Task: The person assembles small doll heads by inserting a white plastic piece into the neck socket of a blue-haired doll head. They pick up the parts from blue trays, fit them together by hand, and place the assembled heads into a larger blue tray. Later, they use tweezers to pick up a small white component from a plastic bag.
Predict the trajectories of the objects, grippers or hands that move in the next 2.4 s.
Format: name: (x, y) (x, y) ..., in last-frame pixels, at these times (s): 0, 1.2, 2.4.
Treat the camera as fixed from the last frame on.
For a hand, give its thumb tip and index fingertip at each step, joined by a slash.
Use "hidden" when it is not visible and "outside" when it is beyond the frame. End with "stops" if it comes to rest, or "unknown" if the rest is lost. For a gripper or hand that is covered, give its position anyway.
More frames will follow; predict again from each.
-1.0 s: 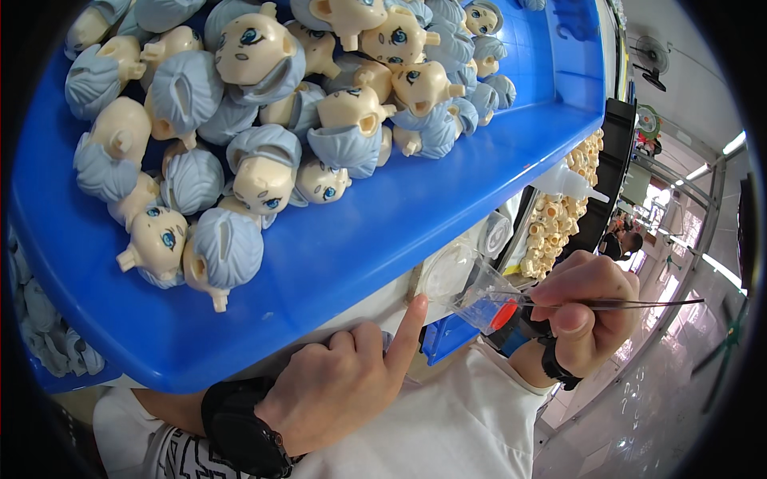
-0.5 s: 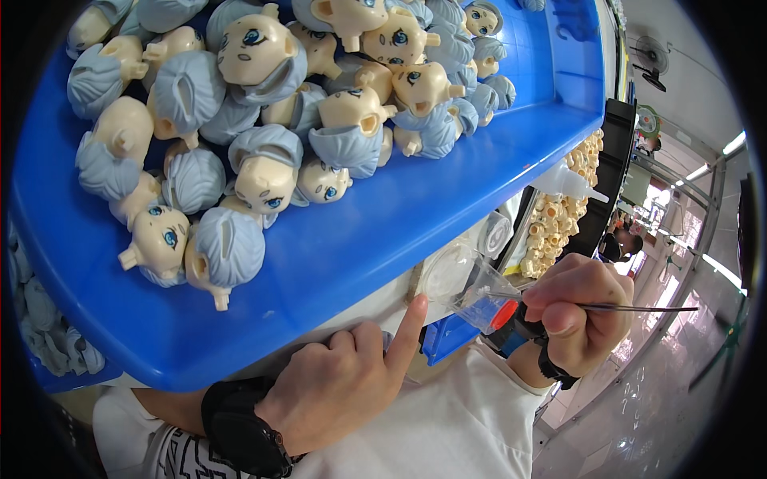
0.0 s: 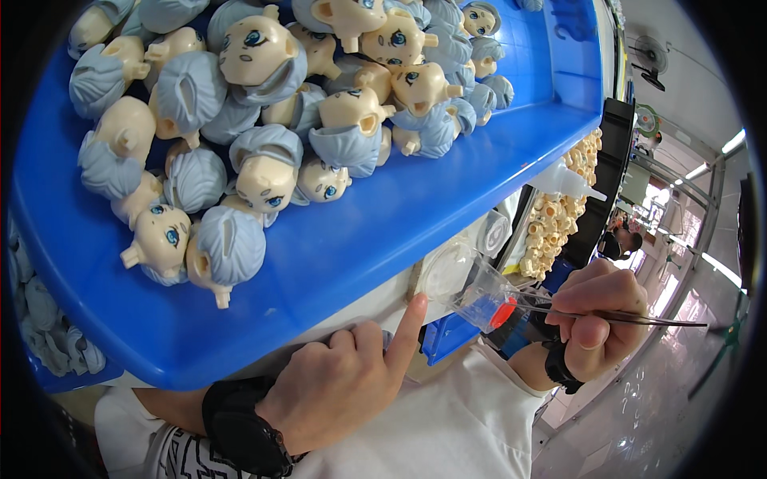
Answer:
thin metal tweezers: (606, 316) (604, 327) (599, 340)
right hand: (584, 352)/(564, 299) (564, 368)/(562, 308) (541, 378)/(553, 315)

